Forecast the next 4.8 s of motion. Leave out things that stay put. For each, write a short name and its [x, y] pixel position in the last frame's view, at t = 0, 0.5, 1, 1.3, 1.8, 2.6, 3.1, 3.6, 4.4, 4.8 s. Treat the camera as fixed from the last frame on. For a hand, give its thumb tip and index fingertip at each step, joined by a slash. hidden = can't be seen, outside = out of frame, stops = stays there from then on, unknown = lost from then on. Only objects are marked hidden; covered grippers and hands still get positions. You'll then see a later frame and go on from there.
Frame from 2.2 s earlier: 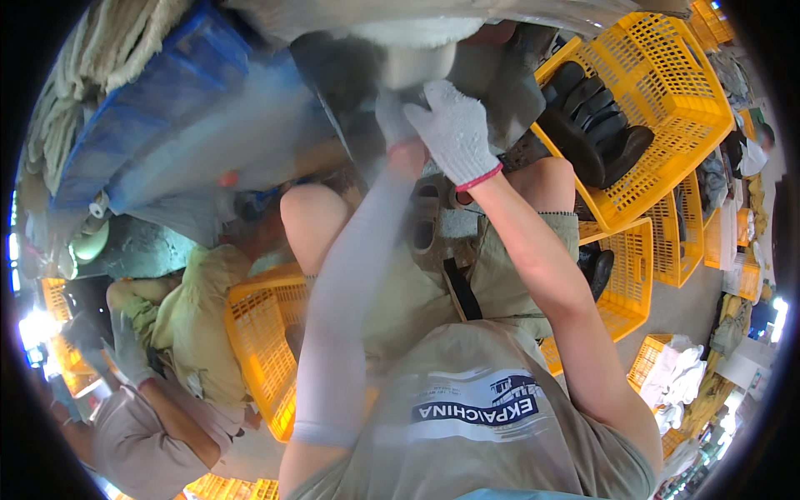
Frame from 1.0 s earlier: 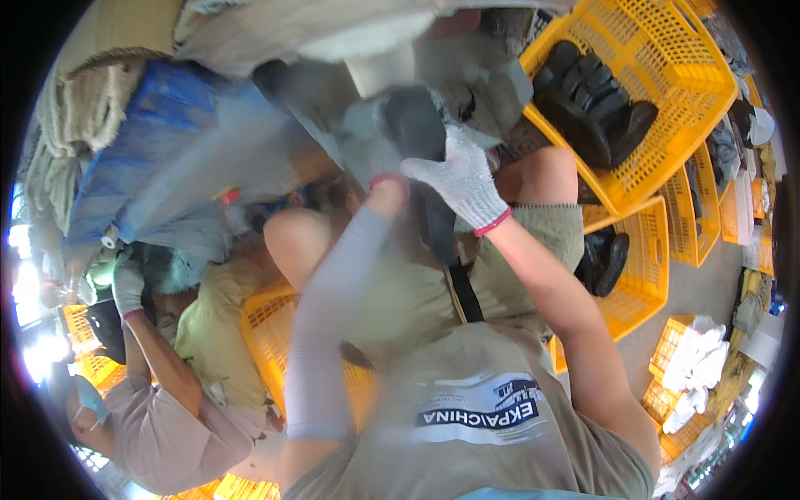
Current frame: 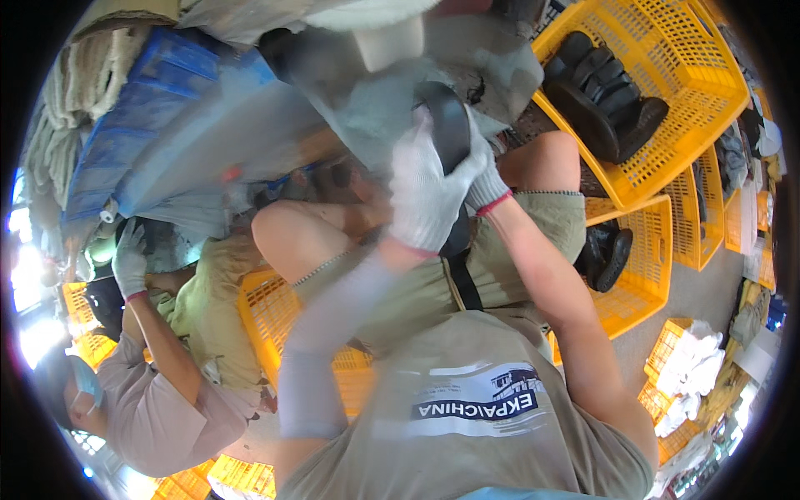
black perforated clog: [448, 150] [422, 122] [424, 188] [425, 176] [604, 234] [599, 252] [599, 252] [599, 252] [599, 252] hidden
black perforated clog: [582, 120] [582, 120] [582, 120] [582, 120] [582, 120] [586, 172] [400, 131] [466, 124] [429, 112] [481, 74]
left hand: [473, 146]/[452, 125] [450, 168]/[420, 117] [384, 104]/[428, 102] [352, 100]/[391, 86] [618, 170]/[617, 170] [601, 122]/[603, 137] [408, 103]/[399, 81] [445, 94]/[468, 98] [417, 73]/[397, 64] [439, 38]/[446, 54]
right hand: [447, 119]/[428, 109] [423, 112]/[417, 86] [450, 183]/[450, 137] [449, 179]/[454, 157] [668, 131]/[655, 117] [652, 155]/[653, 135] [428, 136]/[415, 114] [503, 173]/[507, 129] [440, 42]/[450, 36] [524, 100]/[549, 64]

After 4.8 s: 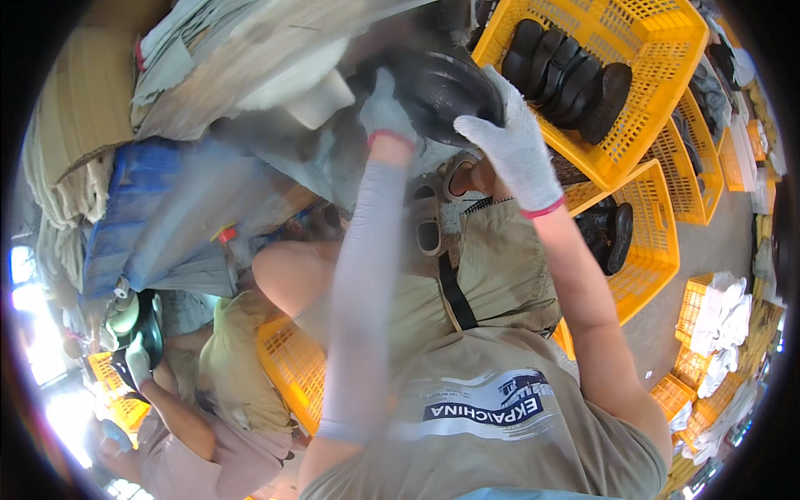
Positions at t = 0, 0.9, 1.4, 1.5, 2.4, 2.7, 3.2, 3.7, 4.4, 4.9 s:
black perforated clog: [431, 94] [383, 108] [403, 147] [405, 141] [426, 93] [434, 172] [364, 149] [395, 157] [408, 167] [374, 157]
left hand: [380, 71]/[394, 83] [368, 116]/[349, 116] [376, 131]/[380, 114] [372, 110]/[370, 99] [405, 62]/[413, 61] [377, 141]/[407, 129] [336, 133]/[360, 119] [330, 132]/[356, 120] [331, 114]/[357, 106] [331, 119]/[355, 110]
right hand: [464, 115]/[484, 69] [394, 71]/[400, 69] [381, 87]/[397, 65] [379, 99]/[406, 67] [442, 78]/[434, 83] [453, 159]/[441, 168] [348, 210]/[352, 178] [372, 224]/[377, 180] [354, 156]/[360, 124] [367, 218]/[359, 148]

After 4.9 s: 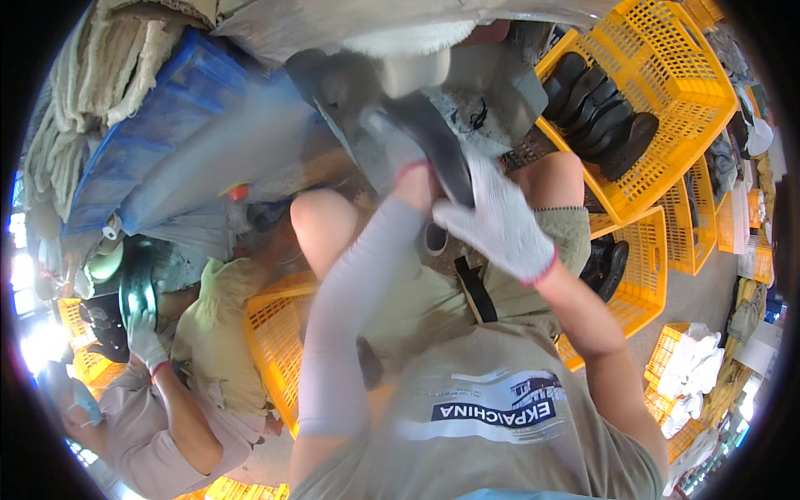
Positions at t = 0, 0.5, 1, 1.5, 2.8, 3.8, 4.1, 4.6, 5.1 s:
black perforated clog: [435, 144] [423, 116] [430, 173] [640, 257] hidden hidden hidden hidden hidden
black perforated clog: [630, 145] [630, 145] [630, 145] [630, 145] [418, 120] [451, 77] [420, 108] [473, 81] [441, 81]
left hand: [390, 96]/[412, 94] [373, 91]/[397, 81] [373, 87]/[399, 78] [601, 168]/[609, 179] [400, 106]/[425, 106] [412, 68]/[428, 70] [420, 106]/[396, 101] [448, 58]/[453, 72] [415, 87]/[397, 80]
right hand: [434, 200]/[441, 129] [411, 120]/[430, 115] [425, 143]/[416, 122] [665, 115]/[660, 107] [416, 143]/[426, 119] [478, 90]/[507, 62] [460, 65]/[463, 62] [518, 122]/[553, 87] [495, 86]/[490, 70]

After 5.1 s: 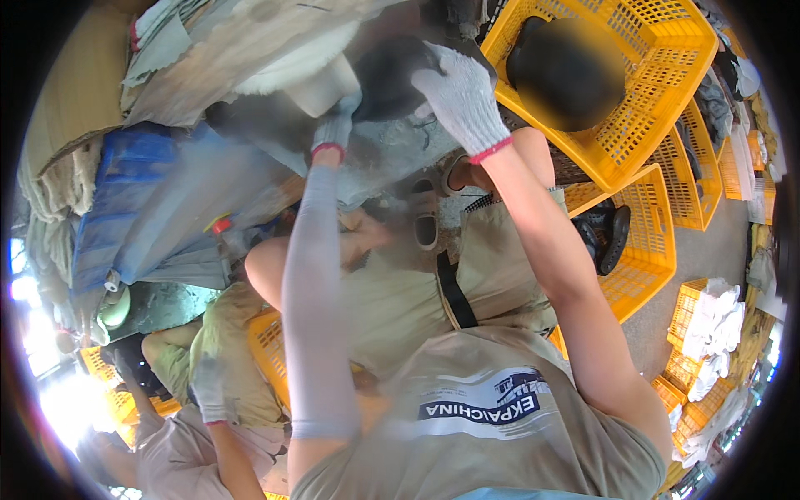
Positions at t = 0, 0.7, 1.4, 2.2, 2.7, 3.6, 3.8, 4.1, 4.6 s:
black perforated clog: [390, 77] [394, 135] [426, 139] [385, 110] [425, 133] [371, 108] [429, 140] [409, 177] [520, 136]
left hand: [361, 91]/[346, 87] [391, 110]/[386, 117] [417, 111]/[411, 101] [349, 112]/[378, 99] [357, 93]/[378, 82] [330, 104]/[357, 89] [334, 100]/[366, 88] [331, 105]/[371, 97] [364, 112]/[390, 98]
right hand: [423, 75]/[419, 58] [396, 61]/[401, 52] [420, 185]/[462, 126] [369, 185]/[366, 143] [362, 152]/[372, 119] [359, 134]/[373, 111] [359, 156]/[359, 108] [372, 177]/[374, 145] [542, 203]/[552, 153]

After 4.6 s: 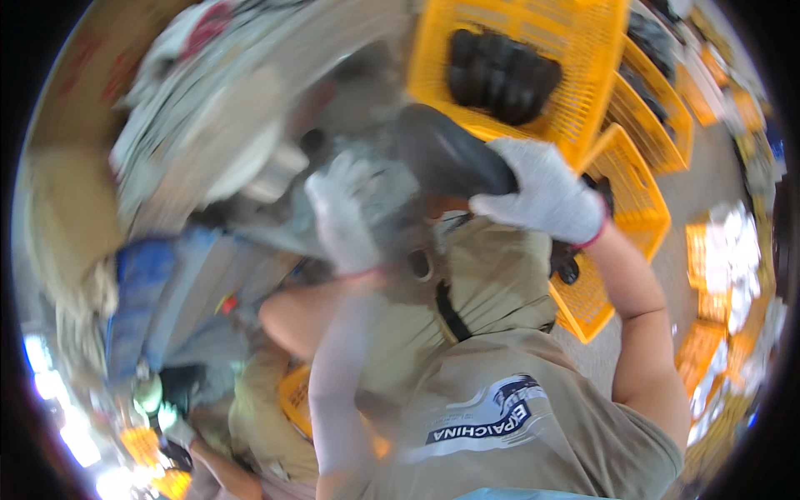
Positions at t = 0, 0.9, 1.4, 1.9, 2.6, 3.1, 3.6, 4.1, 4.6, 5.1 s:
black perforated clog: [460, 156] [608, 193] [608, 193] [608, 193] hidden hidden hidden hidden hidden hidden
black perforated clog: [538, 91] [527, 85] [559, 109] [513, 105] [526, 71] [513, 65] [394, 201] [356, 121] [339, 171] [365, 135]
black perforated clog: hidden [488, 95] [500, 100] [475, 68] [489, 43] [479, 89] stops
left hand: [312, 184]/[335, 162] [445, 117]/[438, 110] [490, 105]/[474, 116] [473, 106]/[463, 99] [494, 85]/[503, 90] [481, 120]/[490, 137] [358, 181]/[364, 167] [320, 126]/[342, 112] [326, 159]/[310, 160] [321, 125]/[338, 130]
right hand: [483, 214]/[480, 166] [531, 124]/[523, 112] [553, 115]/[556, 95] [460, 87]/[471, 79] [528, 100]/[537, 70] [530, 133]/[522, 112] [430, 227]/[417, 205] [361, 140]/[384, 88] [324, 130]/[335, 122] [372, 172]/[390, 102]

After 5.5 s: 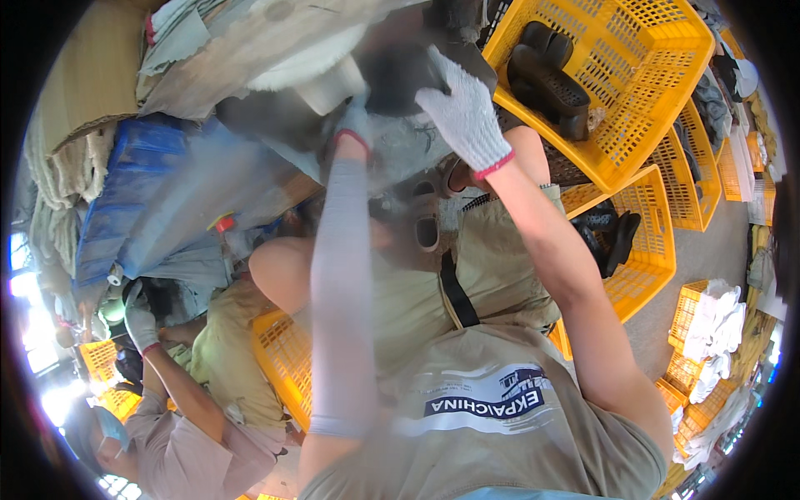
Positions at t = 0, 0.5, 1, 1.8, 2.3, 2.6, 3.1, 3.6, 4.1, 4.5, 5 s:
black perforated clog: [398, 77] [375, 124] [403, 111] [421, 103] [389, 144] [403, 135] [405, 131] [383, 127] [377, 111] [384, 157] [411, 163]
left hand: [364, 84]/[370, 85] [365, 117]/[354, 120] [387, 95]/[389, 98] [387, 82]/[412, 82] [329, 117]/[351, 109] [349, 109]/[384, 92] [343, 95]/[374, 88] [346, 93]/[365, 89] [354, 104]/[358, 90] [335, 104]/[355, 98] [404, 138]/[392, 122]
right hand: [429, 89]/[434, 48] [397, 60]/[403, 60] [416, 110]/[433, 101] [456, 116]/[459, 85] [372, 186]/[383, 155] [390, 188]/[401, 149] [360, 131]/[376, 106] [387, 166]/[394, 144] [366, 126]/[377, 107] [344, 148]/[355, 118] [408, 172]/[403, 152]

